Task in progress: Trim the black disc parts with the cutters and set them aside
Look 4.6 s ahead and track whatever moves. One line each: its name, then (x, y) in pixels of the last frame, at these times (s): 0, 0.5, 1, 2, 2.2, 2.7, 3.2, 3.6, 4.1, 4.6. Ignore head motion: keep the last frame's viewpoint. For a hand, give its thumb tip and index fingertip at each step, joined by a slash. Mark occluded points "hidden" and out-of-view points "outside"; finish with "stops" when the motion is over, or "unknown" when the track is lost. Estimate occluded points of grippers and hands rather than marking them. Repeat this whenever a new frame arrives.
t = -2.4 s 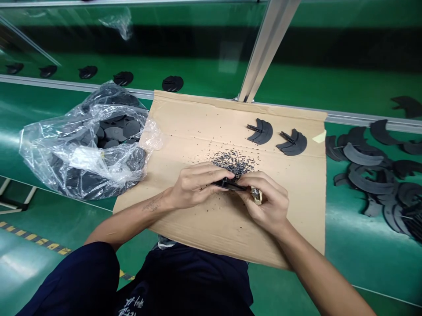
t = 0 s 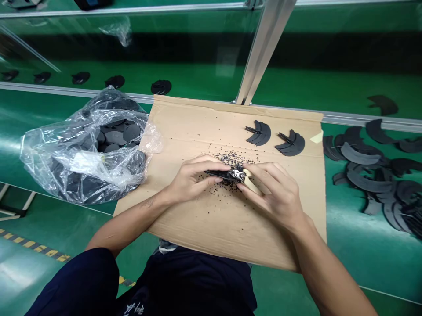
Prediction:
cutters with cream handles: (245, 179) (243, 181) (242, 176) (243, 181) (244, 182) (243, 184) (242, 188) (248, 178) (243, 178) (239, 179)
black round disc assembly: (223, 175) (220, 180) (219, 174) (223, 183) (224, 185) (224, 188) (223, 191) (217, 178) (200, 120) (202, 94)
left hand: (223, 178)/(231, 169) (221, 180)/(233, 173) (221, 175)/(232, 169) (221, 179)/(232, 175) (222, 182)/(233, 177) (221, 185)/(232, 179) (221, 186)/(233, 181) (222, 186)/(234, 177) (209, 108)/(209, 119) (225, 81)/(222, 85)
right hand: (240, 184)/(239, 164) (242, 183)/(238, 170) (242, 176)/(241, 167) (247, 179)/(239, 167) (249, 178)/(240, 168) (244, 181)/(237, 170) (247, 181)/(237, 172) (249, 178)/(242, 169) (247, 177)/(243, 167) (245, 182)/(243, 173)

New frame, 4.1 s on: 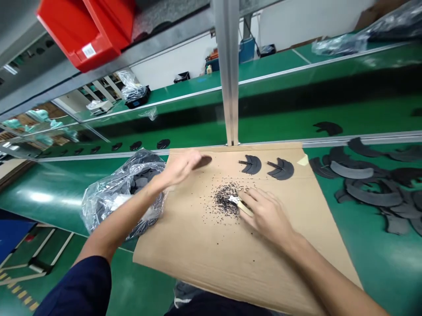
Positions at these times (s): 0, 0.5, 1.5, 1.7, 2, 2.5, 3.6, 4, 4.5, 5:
cutters with cream handles: (239, 204) (237, 206) (237, 206) (248, 197) (261, 188) (250, 196) (243, 204) (241, 205) (244, 212) (245, 215)
black round disc assembly: (202, 162) (203, 143) (192, 141) stops
black crescent part with stem: (328, 128) (328, 128) (289, 131) (259, 142) (244, 185) (237, 193) (232, 205) (229, 210) (230, 208) (227, 211)
left hand: (200, 155)/(203, 161) (212, 136)/(212, 138) (288, 128)/(290, 125) (262, 140)/(262, 139) (234, 186)/(237, 184) (157, 174)/(157, 173) (220, 201)/(223, 193) (222, 207)/(230, 197) (222, 206)/(225, 198) (225, 215)/(224, 200)
right hand: (242, 203)/(237, 194) (243, 208)/(239, 200) (247, 205)/(243, 200) (249, 198)/(247, 192) (246, 190)/(250, 180) (232, 195)/(240, 194) (229, 203)/(240, 203) (227, 205)/(232, 202) (230, 208)/(231, 206) (233, 212)/(227, 207)

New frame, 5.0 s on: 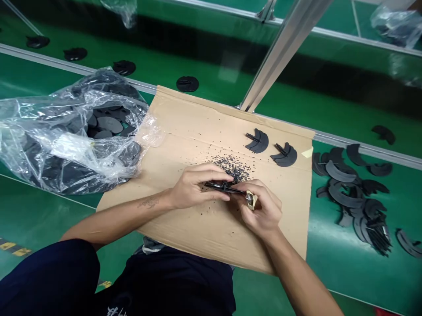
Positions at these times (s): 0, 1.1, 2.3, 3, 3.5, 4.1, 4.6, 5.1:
cutters with cream handles: (251, 200) (251, 198) (251, 183) (242, 185) (240, 185) (244, 192) (255, 185) (244, 189)
black crescent part with stem: (226, 188) (226, 191) (220, 177) (221, 182) (219, 184) (222, 185) (222, 180) (226, 187)
black oval disc: (216, 187) (215, 191) (214, 177) (214, 180) (214, 182) (216, 183) (218, 179) (221, 185)
left hand: (231, 197)/(234, 179) (223, 200)/(234, 182) (224, 182)/(228, 172) (222, 181)/(230, 176) (222, 183)/(230, 178) (225, 188)/(225, 178) (215, 177)/(228, 173) (211, 178)/(232, 178)
right hand: (234, 192)/(234, 188) (233, 191)/(236, 189) (236, 186)/(245, 160) (236, 186)/(237, 169) (238, 185)/(237, 172) (232, 190)/(233, 179) (244, 183)/(244, 171) (243, 186)/(239, 174)

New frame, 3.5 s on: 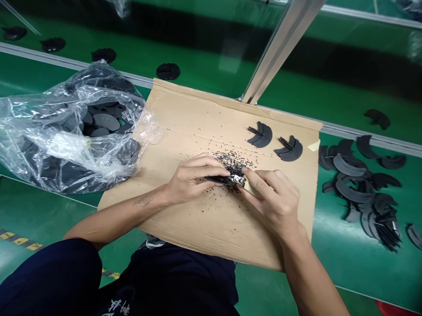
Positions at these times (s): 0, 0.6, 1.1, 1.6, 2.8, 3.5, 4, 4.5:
cutters with cream handles: (243, 182) (247, 189) (259, 181) (248, 185) (251, 184) (244, 180) (235, 183) (246, 181)
black crescent part with stem: (221, 180) (225, 182) (225, 176) (229, 183) (227, 180) (211, 81) (202, 77) (192, 73)
black oval disc: (215, 179) (217, 180) (220, 175) (223, 182) (222, 179) (214, 81) hidden hidden
left hand: (223, 180)/(232, 175) (227, 185)/(227, 175) (217, 174)/(231, 170) (212, 175)/(235, 175) (223, 182)/(233, 176) (230, 72)/(226, 68) (296, 142)/(284, 140) (359, 129)/(365, 126)
right hand: (241, 182)/(239, 168) (234, 187)/(235, 175) (248, 180)/(247, 167) (246, 182)/(241, 170) (243, 184)/(239, 175) (243, 182)/(244, 170) (239, 188)/(240, 178) (242, 188)/(237, 187)

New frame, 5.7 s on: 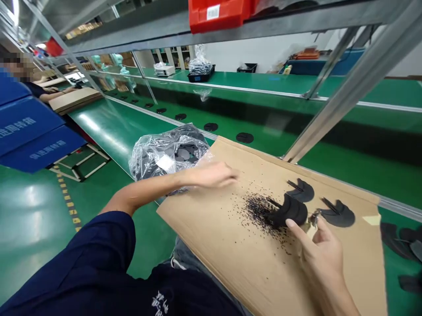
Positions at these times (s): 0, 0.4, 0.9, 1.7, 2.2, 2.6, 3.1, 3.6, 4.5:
cutters with cream handles: (313, 225) (307, 227) (305, 230) (297, 232) (296, 234) (294, 233) (291, 233) (291, 240) (292, 241)
black crescent part with stem: (290, 211) (285, 211) (280, 215) (276, 219) (276, 221) (275, 220) (274, 219) (269, 230) (266, 230)
black oval disc: hidden (190, 154) (253, 192) (262, 211) (264, 211) (263, 211) (262, 210) (265, 223) (260, 221)
left hand: (228, 178)/(226, 180) (184, 155)/(186, 153) (258, 195)/(253, 179) (265, 208)/(261, 201) (269, 208)/(256, 206) (266, 209)/(259, 204) (266, 208)/(266, 205) (264, 222)/(275, 219) (269, 228)/(277, 221)
right hand: (286, 215)/(299, 224) (284, 214)/(294, 221) (282, 219)/(289, 220) (277, 219)/(281, 217) (275, 220)/(282, 226) (273, 221)/(281, 226) (271, 221)/(279, 226) (275, 229)/(275, 226) (271, 231)/(275, 229)

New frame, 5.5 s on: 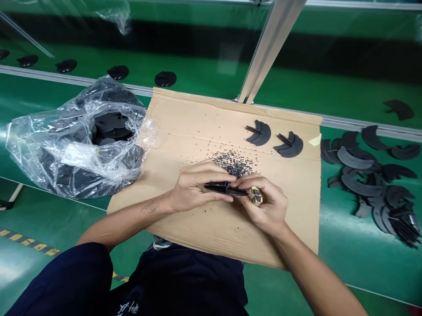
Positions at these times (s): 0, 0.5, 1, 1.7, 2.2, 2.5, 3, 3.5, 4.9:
cutters with cream handles: (255, 195) (253, 196) (256, 192) (252, 198) (254, 187) (246, 184) (243, 185) (245, 182) (261, 176)
black crescent part with stem: (229, 190) (228, 189) (232, 190) (228, 196) (229, 180) (226, 180) (226, 183) (224, 185) (229, 170)
black oval disc: (216, 187) (216, 187) (216, 192) (214, 198) (217, 180) (217, 179) (217, 182) (213, 183) (216, 166)
left hand: (235, 200)/(237, 179) (235, 194)/(233, 184) (226, 184)/(232, 185) (232, 195)/(233, 194) (231, 188)/(234, 173) (227, 183)/(236, 174) (229, 187)/(239, 179) (230, 191)/(238, 180) (222, 170)/(215, 160)
right hand: (235, 190)/(239, 191) (232, 190)/(237, 190) (232, 193)/(238, 190) (228, 196)/(236, 195) (234, 182)/(241, 182) (236, 179)/(237, 177) (236, 182)/(234, 177) (246, 178)/(239, 177) (246, 194)/(241, 166)

